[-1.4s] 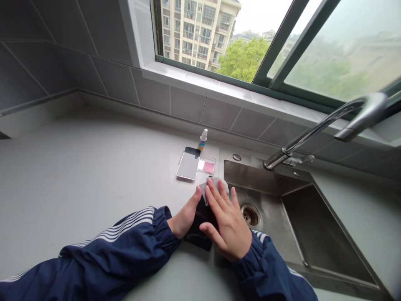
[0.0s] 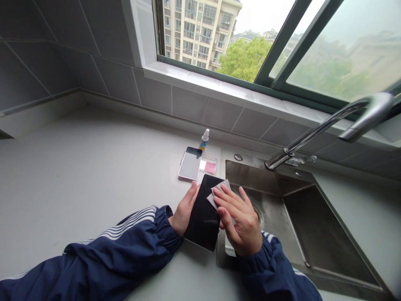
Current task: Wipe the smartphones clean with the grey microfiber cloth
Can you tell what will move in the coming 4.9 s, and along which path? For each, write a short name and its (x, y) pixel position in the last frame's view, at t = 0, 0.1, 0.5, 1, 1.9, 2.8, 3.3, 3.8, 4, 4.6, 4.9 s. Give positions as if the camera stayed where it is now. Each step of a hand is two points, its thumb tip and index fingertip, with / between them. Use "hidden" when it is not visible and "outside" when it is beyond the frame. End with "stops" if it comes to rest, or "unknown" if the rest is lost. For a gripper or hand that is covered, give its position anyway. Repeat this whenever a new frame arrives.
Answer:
grey microfiber cloth: (219, 195) (221, 192) (209, 208) (214, 215) (212, 209) (211, 215) (209, 222) (207, 228) (207, 231) (208, 211) (213, 196)
left hand: (198, 181)/(217, 179) (198, 181)/(218, 180) (196, 180)/(216, 179) (195, 178)/(220, 183) (200, 181)/(221, 187) (200, 180)/(222, 188) (197, 179)/(223, 192) (198, 179)/(223, 191) (198, 179)/(221, 190) (193, 179)/(219, 186) (198, 182)/(219, 180)
right hand: (221, 209)/(212, 200) (223, 207)/(215, 196) (207, 235)/(201, 218) (220, 243)/(208, 229) (218, 233)/(206, 220) (217, 238)/(206, 218) (214, 256)/(202, 231) (213, 254)/(201, 240) (213, 258)/(201, 246) (211, 234)/(202, 214) (219, 214)/(208, 196)

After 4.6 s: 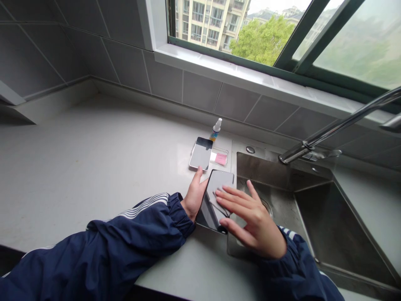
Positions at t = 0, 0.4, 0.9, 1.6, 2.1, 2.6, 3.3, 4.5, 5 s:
grey microfiber cloth: (221, 201) (226, 187) (220, 191) (210, 210) (210, 208) (211, 208) (207, 208) (221, 195) (230, 184)
left hand: (205, 169)/(231, 177) (211, 172)/(232, 171) (206, 171)/(234, 175) (212, 178)/(237, 185) (213, 179)/(235, 181) unknown
right hand: (223, 223)/(215, 203) (231, 205)/(221, 186) (222, 218)/(212, 191) (221, 236)/(204, 211) (214, 242)/(201, 218) (211, 241)/(202, 215) (208, 244)/(200, 213) (219, 214)/(213, 193) (229, 202)/(228, 178)

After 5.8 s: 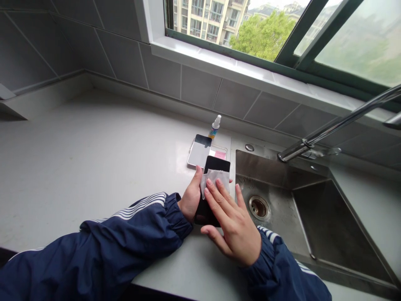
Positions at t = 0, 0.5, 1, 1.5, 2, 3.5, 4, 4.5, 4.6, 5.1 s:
white-backed OPPO smartphone: (213, 191) (205, 179) (209, 181) (218, 192) (219, 206) (217, 210) (216, 210) (216, 209) (215, 207) (209, 186)
grey microfiber cloth: (215, 184) (206, 194) (208, 191) (222, 180) (233, 172) (231, 177) (235, 176) (229, 175) (230, 175) (207, 204)
left hand: (199, 167)/(232, 174) (192, 158)/(221, 165) (193, 160)/(226, 173) (207, 167)/(242, 185) (216, 176)/(242, 180) (215, 176)/(237, 174) unknown
right hand: (202, 228)/(205, 191) (197, 234)/(192, 206) (190, 246)/(195, 199) (201, 224)/(211, 186) (227, 203)/(233, 176) (217, 210)/(224, 180) (220, 206)/(227, 176) (225, 200)/(227, 175) (230, 197)/(228, 176) (216, 244)/(201, 225)

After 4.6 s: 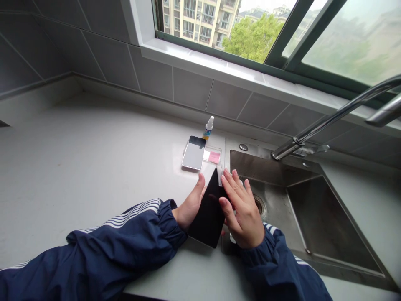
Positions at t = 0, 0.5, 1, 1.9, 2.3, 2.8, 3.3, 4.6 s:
white-backed OPPO smartphone: (209, 209) (203, 188) (206, 189) (209, 201) (209, 201) (209, 205) hidden (211, 210)
grey microfiber cloth: (223, 176) (201, 206) (210, 199) (231, 172) (226, 173) (226, 171) (202, 191) (225, 175)
left hand: (204, 173)/(234, 183) (187, 162)/(223, 177) (199, 163)/(231, 174) (204, 172)/(232, 186) (211, 179)/(229, 181) (217, 180)/(233, 203) unknown
right hand: (223, 198)/(221, 177) (210, 247)/(194, 228) (220, 244)/(205, 216) (222, 200)/(228, 174) (217, 204)/(222, 177) (221, 204)/(225, 177) (203, 227)/(196, 199) (226, 204)/(229, 178)

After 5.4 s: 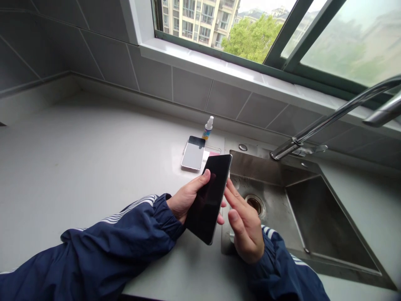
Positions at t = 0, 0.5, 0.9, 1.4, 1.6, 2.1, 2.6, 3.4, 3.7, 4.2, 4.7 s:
white-backed OPPO smartphone: (209, 199) (206, 200) (207, 206) (205, 208) (206, 205) (208, 192) (208, 189) (210, 176) (200, 167) (202, 171) (202, 173)
grey microfiber cloth: (229, 178) (227, 177) (234, 177) (228, 180) (220, 187) (206, 200) (223, 180) (229, 177) (223, 184) (205, 192) (210, 189)
left hand: (205, 171)/(224, 187) (207, 174)/(216, 199) (213, 180)/(232, 196) (214, 183)/(212, 205) (213, 182)/(212, 204) (210, 177)/(223, 183) (204, 176)/(220, 173) (205, 167)/(211, 156) (199, 159)/(200, 144) (195, 162)/(205, 155) (196, 163)/(205, 156)
right hand: (229, 211)/(223, 184) (224, 215)/(224, 183) (227, 209)/(234, 181) (225, 214)/(225, 188) (220, 222)/(216, 195) (214, 236)/(200, 211) (223, 216)/(226, 184) (231, 206)/(234, 177) (220, 215)/(229, 183) (194, 228)/(189, 205) (198, 222)/(199, 199)

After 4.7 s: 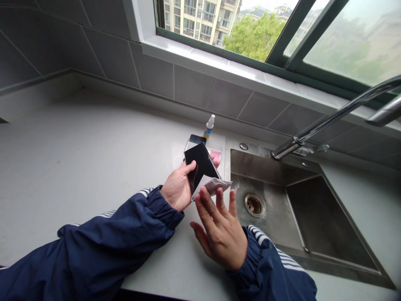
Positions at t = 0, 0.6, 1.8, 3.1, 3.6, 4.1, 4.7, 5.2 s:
white-backed OPPO smartphone: (203, 171) (201, 168) (213, 167) (211, 192) (216, 200) (213, 199) stops
grey microfiber cloth: (211, 186) (219, 181) (225, 191) (260, 178) (236, 176) (222, 183) (222, 175) (231, 173)
left hand: (198, 161)/(207, 154) (197, 161)/(205, 153) (206, 161)/(204, 146) (205, 168)/(231, 191) (216, 182)/(228, 179) (211, 176)/(224, 179) (204, 169)/(224, 177) (205, 169)/(228, 179)
right hand: (200, 219)/(201, 196) (205, 214)/(205, 192) (229, 202)/(231, 191) (265, 175)/(262, 168) (214, 200)/(226, 171) (212, 209)/(212, 184) (209, 205)/(206, 181) (220, 198)/(217, 176)

